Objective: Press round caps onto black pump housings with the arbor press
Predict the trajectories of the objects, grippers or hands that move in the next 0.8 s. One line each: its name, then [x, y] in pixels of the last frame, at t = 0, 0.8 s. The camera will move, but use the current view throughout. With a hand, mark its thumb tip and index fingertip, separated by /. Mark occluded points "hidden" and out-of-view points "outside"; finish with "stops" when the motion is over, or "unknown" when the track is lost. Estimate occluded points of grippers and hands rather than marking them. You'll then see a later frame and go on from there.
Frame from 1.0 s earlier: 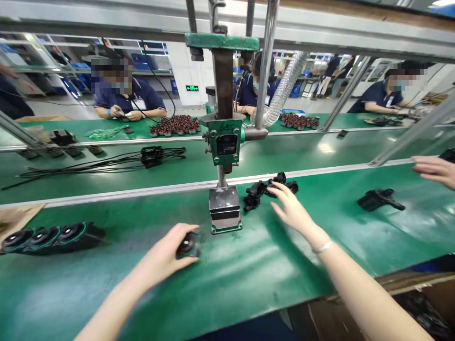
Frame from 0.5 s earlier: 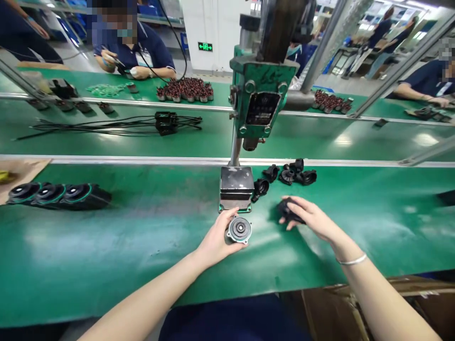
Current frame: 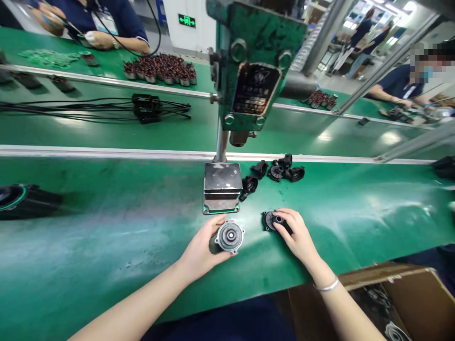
black pump housing with green seal: [229, 238] [221, 242]
round black cap with spout: [272, 222] [234, 237]
right hand: [277, 224]/[275, 214] [231, 243]/[231, 231]

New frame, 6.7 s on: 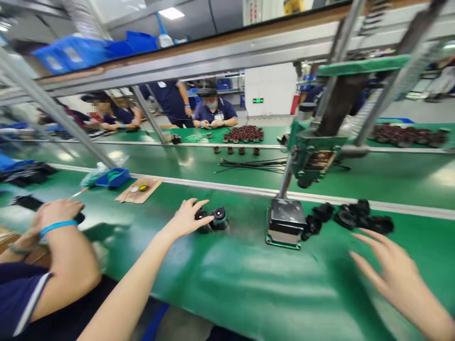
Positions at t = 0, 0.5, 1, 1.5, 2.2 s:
black pump housing with green seal: [220, 219] [247, 239] [265, 258] [278, 260] [288, 262]
round black cap with spout: [311, 226] [308, 221] [328, 247] [343, 273] [314, 254]
left hand: [210, 217]/[206, 201] [255, 250]/[264, 226] [273, 274]/[273, 236] [285, 278]/[277, 233] [298, 274]/[288, 241]

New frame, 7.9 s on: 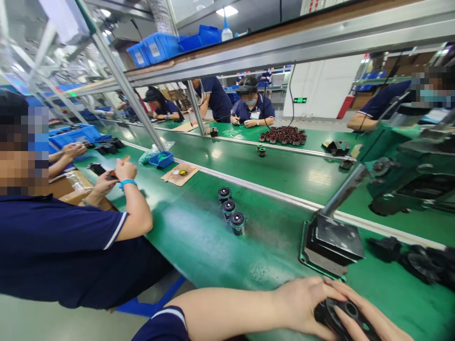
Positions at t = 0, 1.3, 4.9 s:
black pump housing with green seal: [326, 314] [331, 304] hidden
left hand: outside/[341, 295] [333, 325]/[340, 296] outside/[334, 280]

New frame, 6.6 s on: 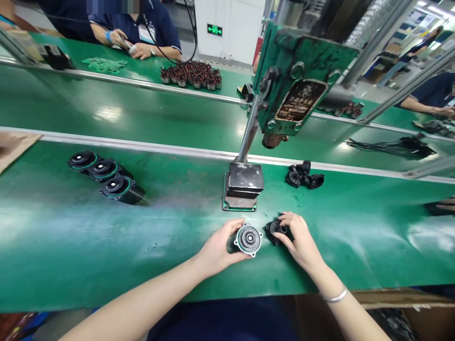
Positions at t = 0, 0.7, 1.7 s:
black pump housing with green seal: [247, 240] [239, 240] [235, 241]
round black cap with spout: [277, 230] [262, 238] [257, 240]
right hand: [275, 235]/[280, 227] [255, 236]/[264, 233] [247, 239]/[258, 237]

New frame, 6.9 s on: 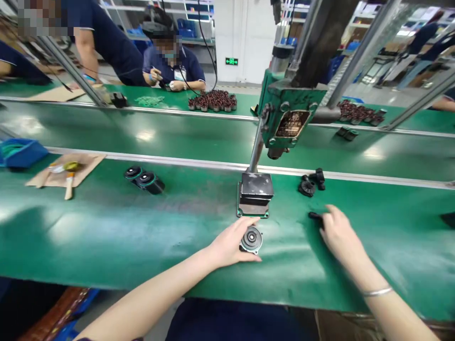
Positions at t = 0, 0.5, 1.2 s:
round black cap with spout: [318, 220] [302, 240] [260, 237]
left hand: [263, 266]/[263, 222] [262, 259]/[256, 220] [261, 257]/[258, 224]
right hand: [327, 221]/[335, 217] [304, 244]/[306, 235] [256, 238]/[266, 232]

